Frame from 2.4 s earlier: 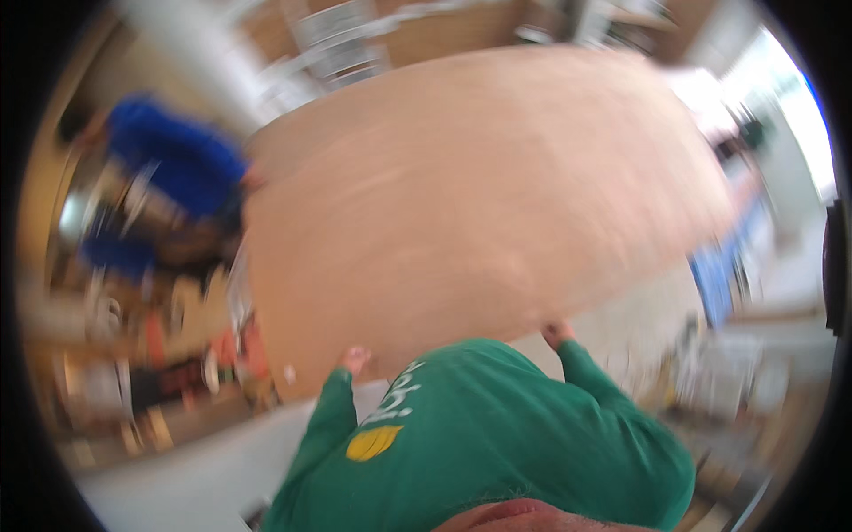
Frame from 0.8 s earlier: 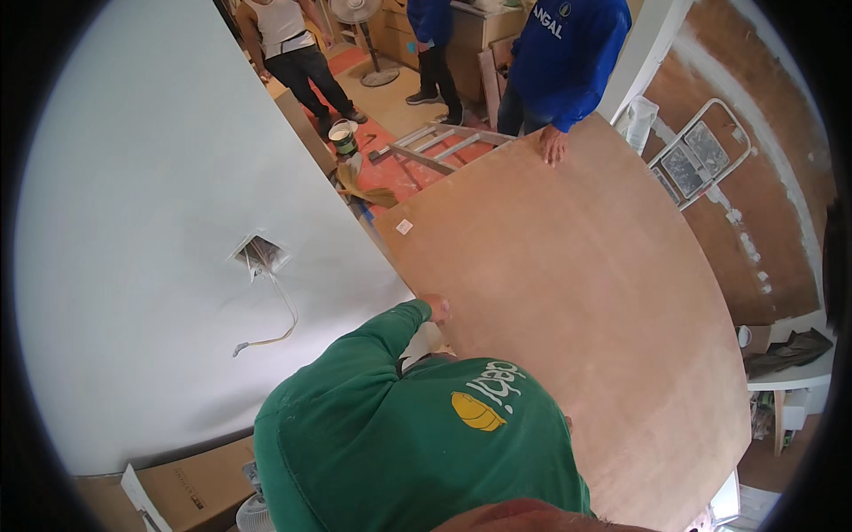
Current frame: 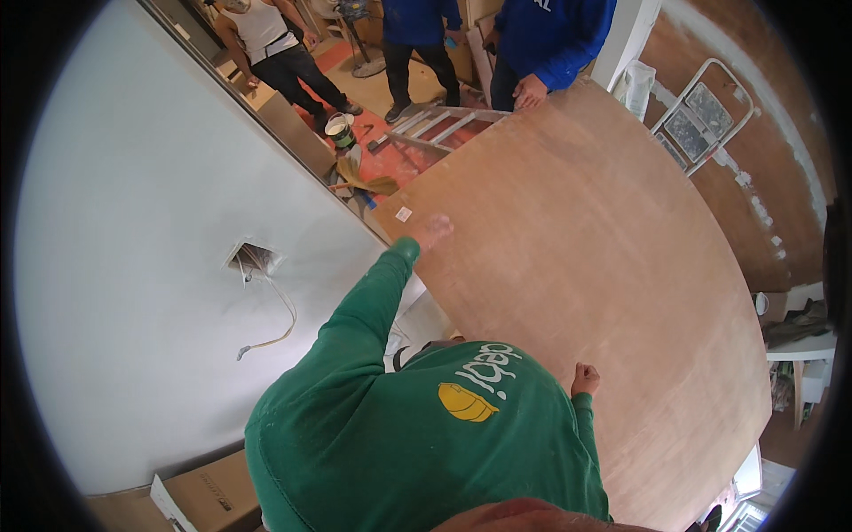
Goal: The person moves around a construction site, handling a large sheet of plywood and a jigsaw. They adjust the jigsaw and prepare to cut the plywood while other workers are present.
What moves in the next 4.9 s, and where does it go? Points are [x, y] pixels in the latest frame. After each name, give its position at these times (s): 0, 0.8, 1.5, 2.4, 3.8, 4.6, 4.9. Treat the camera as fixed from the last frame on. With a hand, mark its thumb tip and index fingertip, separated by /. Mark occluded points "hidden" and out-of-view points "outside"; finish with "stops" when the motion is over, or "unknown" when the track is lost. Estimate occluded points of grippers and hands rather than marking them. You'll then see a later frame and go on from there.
gray and yellow corded jigsaw: hidden hidden [322, 59] [460, 200] [683, 473] [669, 455] [674, 455]
left hand: [448, 231]/[448, 218] [386, 75]/[375, 76] [338, 47]/[313, 78] [457, 197]/[442, 185] [704, 372]/[706, 357] [714, 392]/[707, 385] [552, 383]/[575, 369]
right hand: [577, 365]/[579, 368] [550, 402]/[551, 403] [556, 388]/[557, 391] [540, 266]/[543, 242] [669, 529]/[683, 502] [665, 494]/[664, 484] [670, 495]/[671, 483]

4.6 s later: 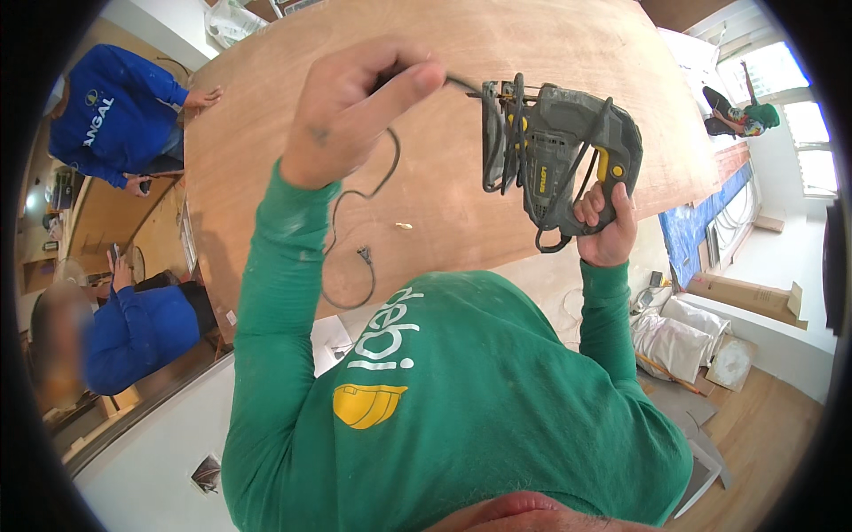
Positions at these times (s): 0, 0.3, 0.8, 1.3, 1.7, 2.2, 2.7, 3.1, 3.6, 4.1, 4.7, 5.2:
gray and yellow corded jigsaw: [566, 157] [574, 148] [579, 202] [590, 138] [569, 148] [596, 112] [564, 173] [586, 100] [546, 94] [598, 74] [603, 69] [598, 63]
left hand: [434, 88]/[430, 93] [396, 267]/[406, 226] [485, 79]/[491, 78] [398, 176]/[400, 178] [104, 157]/[118, 175] [427, 140]/[401, 87] [351, 18]/[404, 34] [389, 285]/[389, 305] [490, 110]/[545, 132] [536, 18]/[586, 36] [557, 3]/[579, 10] outside/[575, 15]
right hand: [622, 184]/[607, 179] [634, 174]/[614, 167] [673, 248]/[635, 210] [658, 172]/[627, 152] [605, 162]/[598, 160] [678, 160]/[647, 144] [627, 216]/[612, 186] [610, 151]/[630, 122] [551, 172]/[594, 133] [589, 163]/[601, 109] [585, 145]/[597, 98] [597, 133]/[605, 87]

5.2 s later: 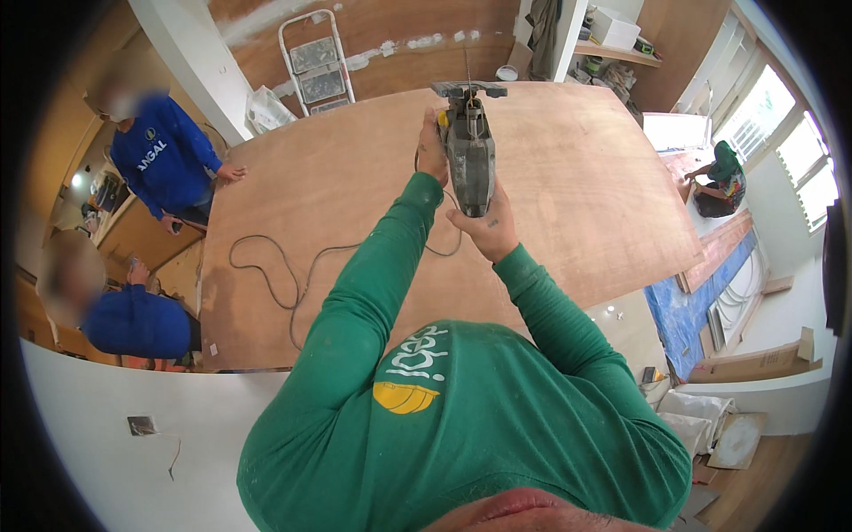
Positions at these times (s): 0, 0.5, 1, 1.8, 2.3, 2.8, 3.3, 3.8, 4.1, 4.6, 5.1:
gray and yellow corded jigsaw: [469, 153] [476, 163] [473, 166] [452, 189] [460, 242] [516, 264] [547, 252] [606, 243] [663, 240] [667, 199] [661, 182]
left hand: [426, 111]/[460, 116] [433, 124]/[466, 139] [432, 125]/[464, 137] [432, 159]/[451, 162] [432, 225]/[446, 230] [486, 245]/[485, 254] [514, 233]/[513, 243] [595, 255]/[583, 228] [648, 248]/[642, 220] [640, 181]/[654, 186] [628, 151]/[641, 158]
right hand: [452, 212]/[464, 171] [460, 226]/[473, 186] [459, 225]/[472, 188] [451, 246]/[467, 197] [460, 285]/[463, 257] [522, 287]/[527, 274] [559, 265]/[561, 251] [623, 273]/[629, 249] [675, 271]/[682, 248] [683, 230]/[688, 209] [679, 214]/[681, 194]

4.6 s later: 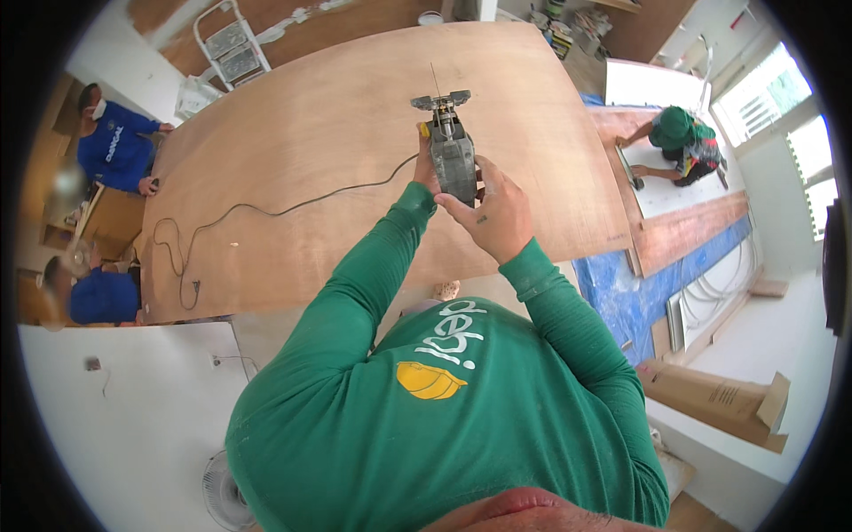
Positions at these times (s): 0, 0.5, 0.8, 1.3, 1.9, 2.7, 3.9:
gray and yellow corded jigsaw: [450, 149] [444, 124] [439, 120] [442, 119] [552, 125] [676, 125] [589, 157]
left hand: [416, 128]/[461, 130] [414, 88]/[449, 94] [413, 91]/[444, 96] [439, 95]/[459, 96] [513, 109]/[544, 109] [602, 103]/[613, 106] [521, 158]/[522, 167]
right hand: [446, 198]/[474, 162] [438, 173]/[467, 139] [435, 172]/[464, 140] [441, 173]/[464, 133] [608, 282]/[613, 273] [622, 205]/[622, 176] [666, 225]/[663, 221]

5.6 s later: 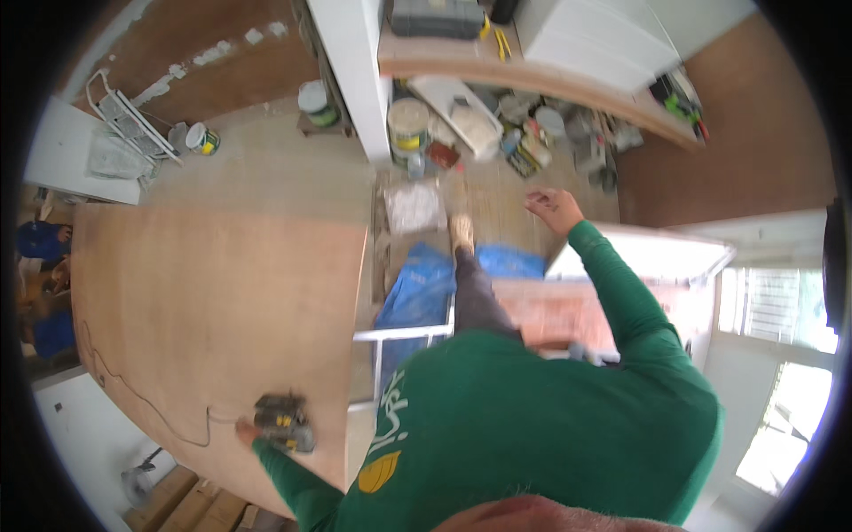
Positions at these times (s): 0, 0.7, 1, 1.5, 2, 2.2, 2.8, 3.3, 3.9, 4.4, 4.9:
gray and yellow corded jigsaw: [284, 422] [278, 386] [278, 386] [278, 386] [278, 386] [278, 386] [278, 386] [278, 386] [278, 386] hidden hidden
gray zip case with yellow lining: hidden outside [448, 23] [451, 19] [463, 11] [467, 8] [463, 10] [460, 8] stops
left hand: [248, 418]/[245, 419] [406, 140]/[390, 122] outside [453, 9]/outside [471, 27]/[463, 1] [484, 20]/outside outside/[434, 6] outside outside outside outside
right hand: [525, 204]/[528, 193] outside [446, 31]/[447, 31] [475, 20]/[476, 22] [479, 29]/[481, 30] [475, 24]/[477, 26] [466, 13]/[473, 7] [455, 16]/[463, 11] [455, 25]/[461, 24] [463, 27]/[469, 20] [475, 20]/[469, 9]

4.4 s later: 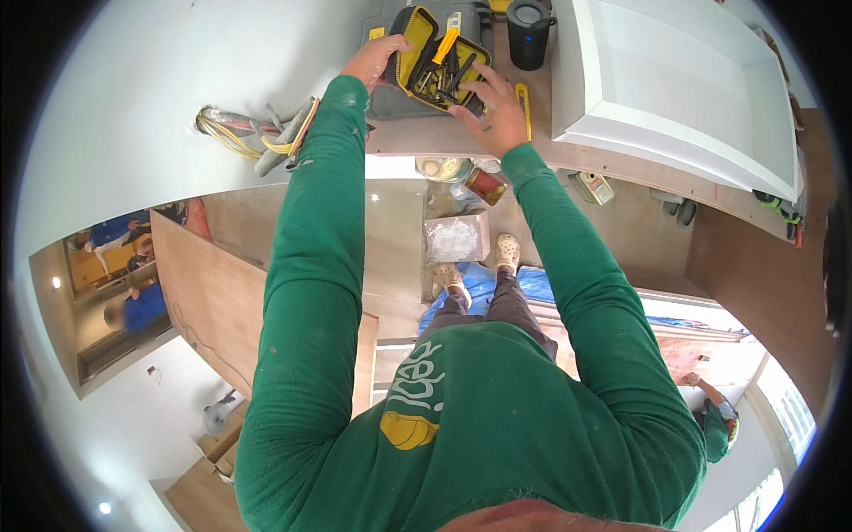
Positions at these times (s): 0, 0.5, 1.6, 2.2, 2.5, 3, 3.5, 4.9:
yellow-handled black tool: [445, 47] [445, 47] [486, 50] [489, 47] [488, 46] [487, 44] [494, 62] [496, 108]
left hand: [407, 41]/[414, 46] [414, 47]/[419, 47] [414, 36]/[400, 18] [443, 59]/[438, 58] [435, 63]/[431, 60] [429, 39]/[424, 42] [385, 21]/[393, 10] [400, 44]/[377, 32]
right hand: [455, 108]/[465, 89] [475, 86]/[463, 68] [486, 59]/[492, 48] [468, 62]/[490, 52] [468, 59]/[487, 48] [466, 54]/[487, 41] [499, 76]/[496, 62] [495, 119]/[498, 108]

